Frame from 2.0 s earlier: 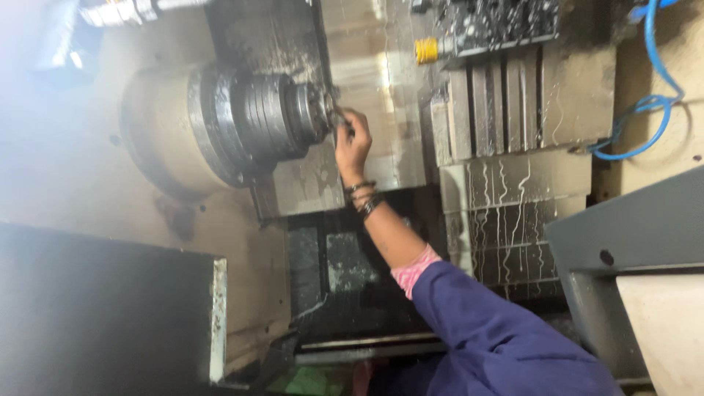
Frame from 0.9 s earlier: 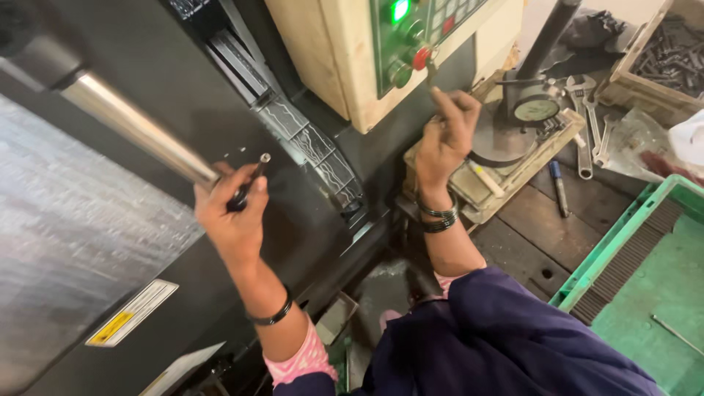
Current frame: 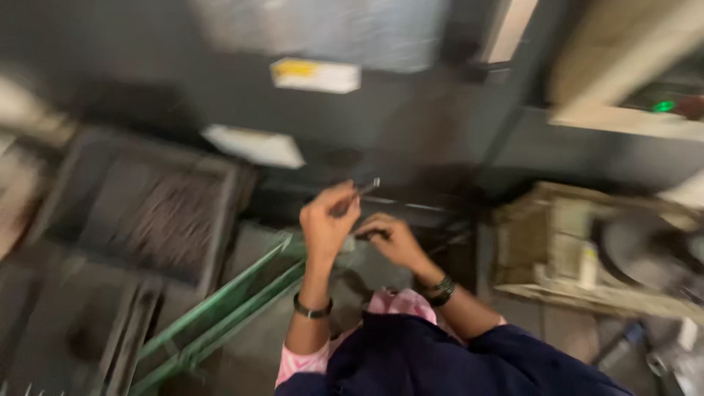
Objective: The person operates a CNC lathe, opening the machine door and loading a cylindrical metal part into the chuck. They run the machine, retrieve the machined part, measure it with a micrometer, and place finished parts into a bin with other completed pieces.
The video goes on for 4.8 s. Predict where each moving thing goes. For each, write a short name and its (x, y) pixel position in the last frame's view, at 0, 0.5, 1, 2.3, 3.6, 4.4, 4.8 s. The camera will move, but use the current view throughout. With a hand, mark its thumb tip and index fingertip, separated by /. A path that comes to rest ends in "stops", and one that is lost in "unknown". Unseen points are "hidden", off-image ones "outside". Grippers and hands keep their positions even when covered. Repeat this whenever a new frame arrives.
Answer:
small machined metal pin: (361, 191) outside hidden outside (242, 320) (586, 369) (605, 388)
air blow gun with blue hose: hidden (78, 345) (75, 358) outside hidden hidden hidden
left hand: (354, 204)/(349, 192) outside outside outside (243, 332)/(238, 310) (598, 303)/(597, 245) (583, 285)/(587, 269)
right hand: (373, 239)/(358, 232) (136, 304)/(137, 291) (114, 368)/(88, 376) outside (239, 331)/(241, 318) (582, 366)/(591, 355) (601, 389)/(611, 383)

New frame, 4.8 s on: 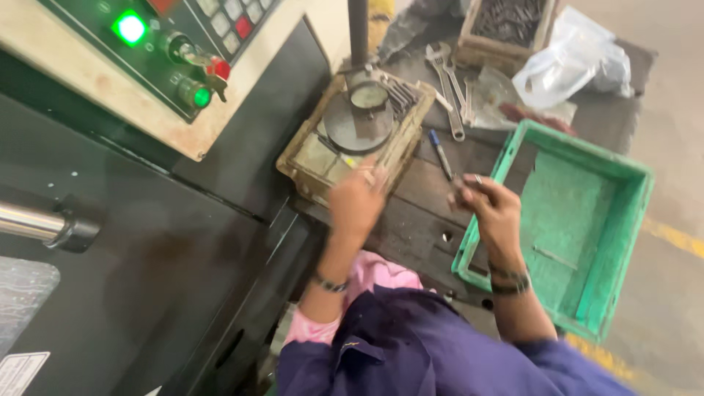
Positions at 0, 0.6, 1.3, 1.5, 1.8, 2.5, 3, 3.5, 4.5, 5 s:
small machined metal pin: (468, 187) (397, 125) (396, 120) (398, 112) (400, 108) (399, 105) (397, 107) (396, 107) (591, 164) (489, 229)
left hand: (380, 171)/(370, 158) (41, 180)/(5, 169) (67, 166)/(52, 167) (70, 162)/(57, 166) (73, 164)/(63, 168) (70, 168)/(60, 169) (69, 170)/(57, 171) (71, 169)/(58, 169) (145, 212)/(132, 211) (347, 299)/(342, 282)
right hand: (467, 191)/(465, 180) (387, 131)/(390, 120) (385, 128)/(390, 116) (387, 121)/(390, 110) (390, 116)/(393, 108) (391, 115)/(392, 106) (391, 116)/(390, 107) (388, 116)/(389, 106) (576, 172)/(586, 165) (490, 237)/(490, 229)

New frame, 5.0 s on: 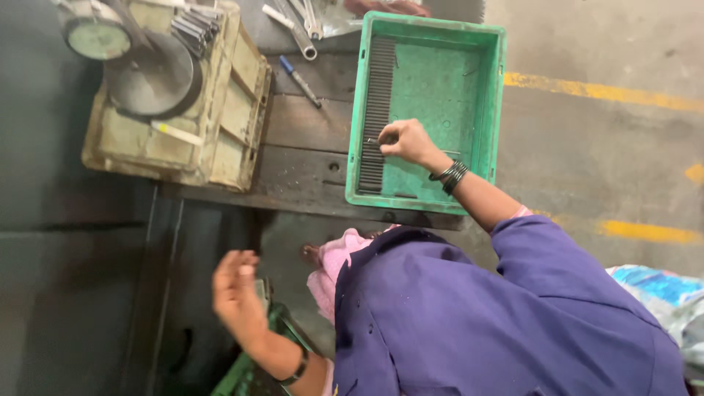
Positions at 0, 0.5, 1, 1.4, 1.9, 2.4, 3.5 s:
small machined metal pin: (380, 141) (367, 155) hidden hidden hidden hidden hidden
left hand: (245, 267)/(235, 253) (338, 324)/(327, 312) outside outside outside outside outside
right hand: (383, 149)/(381, 141) (370, 160)/(372, 155) (320, 195)/(321, 188) outside outside outside outside

